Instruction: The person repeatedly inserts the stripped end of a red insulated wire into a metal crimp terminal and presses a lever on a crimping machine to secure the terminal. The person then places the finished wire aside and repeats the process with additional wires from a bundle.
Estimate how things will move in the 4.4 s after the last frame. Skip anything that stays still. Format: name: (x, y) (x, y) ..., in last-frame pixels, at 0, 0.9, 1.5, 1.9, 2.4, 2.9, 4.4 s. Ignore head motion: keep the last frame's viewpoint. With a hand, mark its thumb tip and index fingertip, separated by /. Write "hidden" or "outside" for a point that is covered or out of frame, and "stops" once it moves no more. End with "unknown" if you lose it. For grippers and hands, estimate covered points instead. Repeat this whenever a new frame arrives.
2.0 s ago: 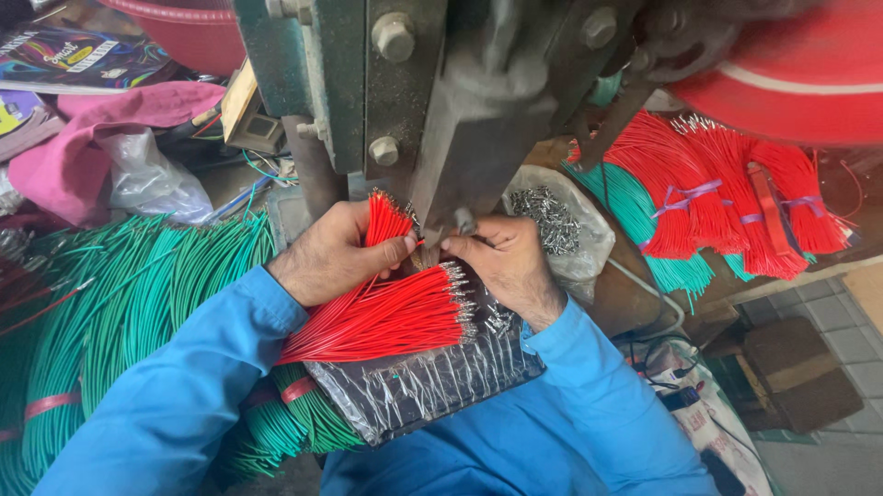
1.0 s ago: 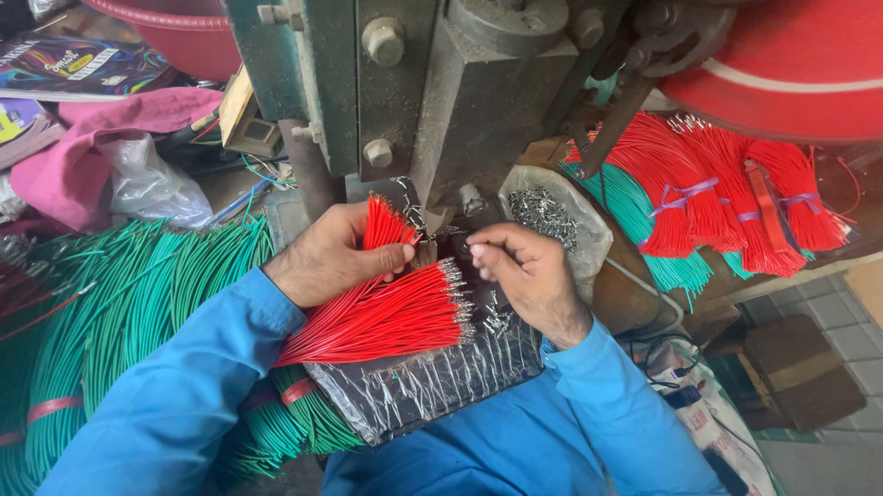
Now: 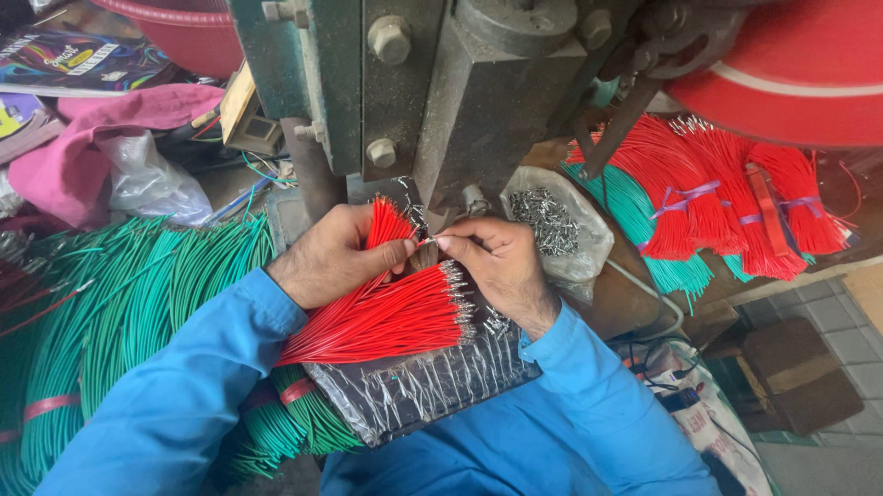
small metal crimp terminal: hidden (496, 275) (462, 237) (434, 239) (433, 240) hidden hidden
left hand: (411, 248)/(403, 263) (412, 253)/(415, 249) (411, 250)/(413, 246) (410, 246)/(410, 249) stops
right hand: (446, 243)/(441, 236) (504, 277)/(503, 270) (483, 240)/(477, 232) (447, 243)/(441, 235) (450, 253)/(444, 240) (502, 284)/(498, 274) (447, 242)/(443, 235)

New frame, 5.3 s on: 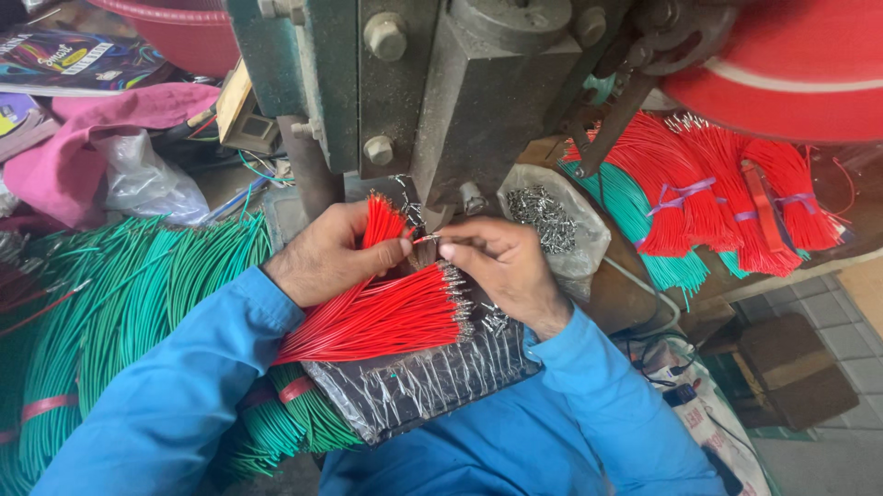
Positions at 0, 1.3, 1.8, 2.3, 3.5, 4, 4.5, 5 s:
right hand: (450, 251)/(441, 237) (445, 241)/(438, 234) (444, 242)/(440, 237) (497, 288)/(489, 275) (442, 237)/(441, 239) (442, 239)/(440, 239) (478, 309)/(473, 296) (464, 243)/(455, 229)

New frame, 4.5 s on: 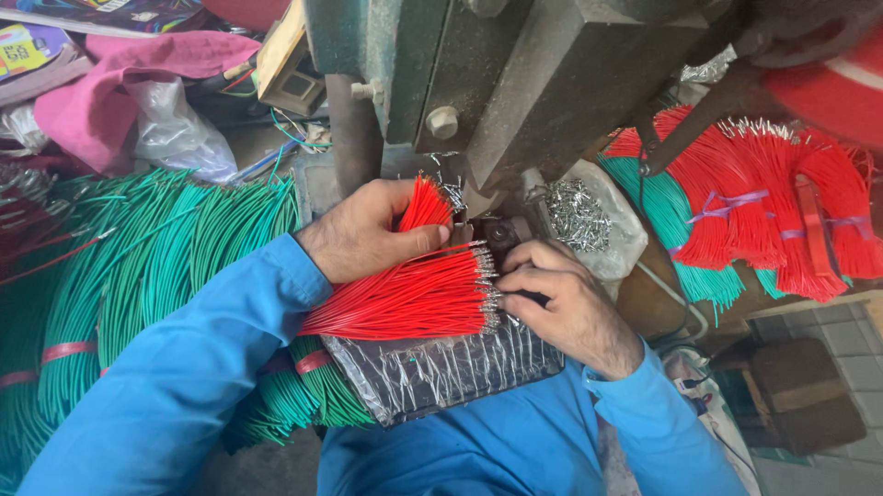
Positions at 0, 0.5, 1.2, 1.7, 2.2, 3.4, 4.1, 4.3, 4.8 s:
small metal crimp terminal: hidden hidden hidden hidden (522, 289) (467, 221) hidden hidden hidden
right hand: (508, 301)/(504, 288) (500, 231)/(493, 216) (483, 226)/(476, 222) (521, 272)/(516, 260) (525, 286)/(526, 277) (478, 227)/(473, 224) (518, 270)/(513, 258) (513, 288)/(518, 282) (492, 230)/(488, 222)

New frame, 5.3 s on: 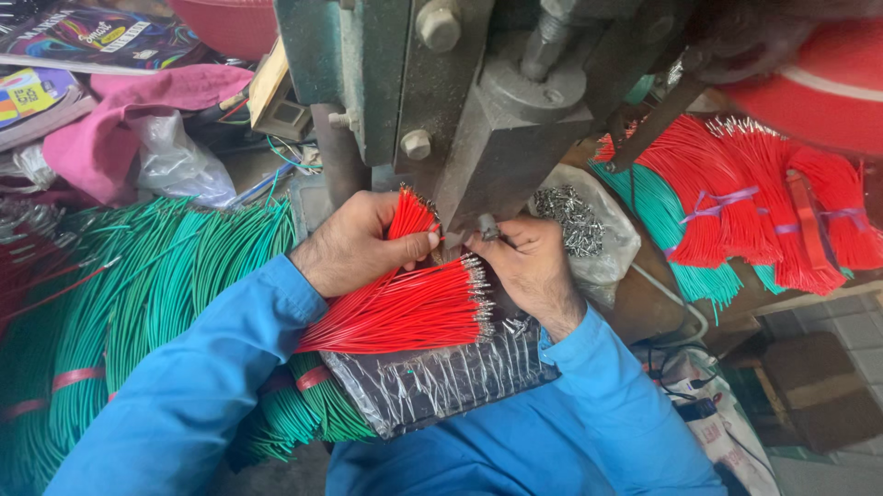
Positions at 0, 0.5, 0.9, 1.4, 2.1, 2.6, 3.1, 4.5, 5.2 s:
small metal crimp terminal: hidden hidden hidden (504, 295) (462, 235) (460, 234) (454, 235) hidden hidden
left hand: (435, 242)/(433, 247) (438, 265)/(431, 248) (434, 251)/(436, 242) (436, 252)/(437, 246) (434, 245)/(434, 245) stops
right hand: (469, 238)/(467, 237) (513, 305)/(508, 287) (532, 284)/(524, 273) (518, 299)/(521, 288) (481, 241)/(472, 232) (479, 238)/(475, 231) (469, 241)/(465, 231) (477, 237)/(475, 227) (470, 239)/(466, 235)

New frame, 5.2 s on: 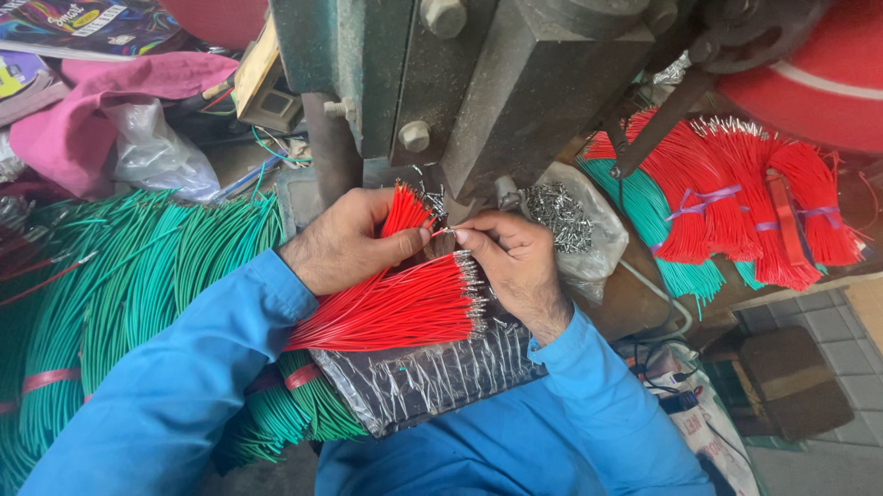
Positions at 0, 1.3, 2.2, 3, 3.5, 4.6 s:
small metal crimp terminal: hidden hidden hidden hidden (495, 250) (464, 253)
left hand: (425, 236)/(424, 239) (427, 243)/(433, 238) (425, 238)/(428, 238) (430, 253)/(427, 240) (426, 240)/(426, 241) (431, 258)/(427, 243)
right hand: (462, 235)/(458, 231) (463, 237)/(458, 228) (463, 233)/(460, 230) (526, 277)/(519, 265) (504, 248)/(497, 239) (484, 257)/(476, 248)

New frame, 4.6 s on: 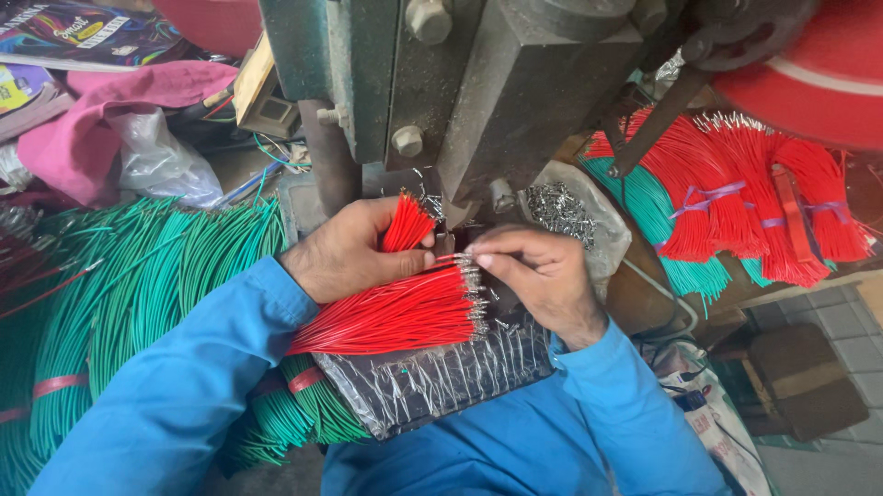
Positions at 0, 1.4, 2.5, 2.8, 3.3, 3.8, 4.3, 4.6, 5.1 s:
small metal crimp terminal: hidden hidden (508, 256) (456, 234) (449, 233) (456, 253) hidden hidden hidden
small metal crimp terminal: hidden hidden hidden hidden hidden hidden (517, 317) (511, 282) (452, 233)
left hand: (430, 261)/(426, 246) (421, 240)/(425, 237) (423, 250)/(427, 245) (423, 242)/(426, 241) (422, 241)/(427, 240) (431, 254)/(426, 246) (425, 246)/(426, 247) (425, 249)/(427, 242) (422, 240)/(423, 242)
right hand: (483, 259)/(475, 250) (462, 236)/(460, 231) (522, 264)/(510, 256) (479, 241)/(475, 230) (463, 236)/(458, 232) (476, 259)/(468, 249) (521, 326)/(520, 312) (516, 285)/(516, 271) (467, 235)/(462, 230)

